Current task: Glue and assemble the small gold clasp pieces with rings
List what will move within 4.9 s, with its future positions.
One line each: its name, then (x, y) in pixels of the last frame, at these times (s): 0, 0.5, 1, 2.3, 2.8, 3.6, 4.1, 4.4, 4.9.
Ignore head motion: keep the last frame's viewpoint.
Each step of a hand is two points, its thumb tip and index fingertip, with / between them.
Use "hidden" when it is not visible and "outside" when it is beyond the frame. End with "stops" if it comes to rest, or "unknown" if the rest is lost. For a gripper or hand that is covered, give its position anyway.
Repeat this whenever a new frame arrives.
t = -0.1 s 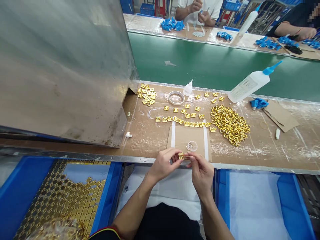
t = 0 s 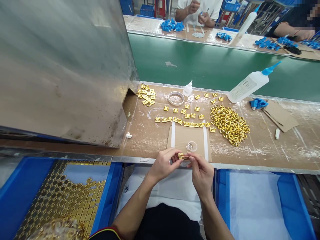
square gold clasp piece: (181, 156) (180, 156) (181, 156) (38, 223) outside (24, 200) (84, 215) (118, 199) (133, 186)
small gold ring: hidden hidden hidden hidden hidden hidden (93, 216) (133, 193) (146, 185)
left hand: (182, 159)/(183, 158) (181, 159)/(182, 157) (180, 158)/(182, 155) (16, 237)/(57, 197) outside/(30, 220) outside/(29, 183) (66, 232)/(96, 194) (105, 215)/(125, 185) (126, 196)/(137, 175)
right hand: (191, 156)/(185, 154) (191, 156)/(186, 154) (198, 149)/(201, 138) (24, 148)/(22, 147) unknown

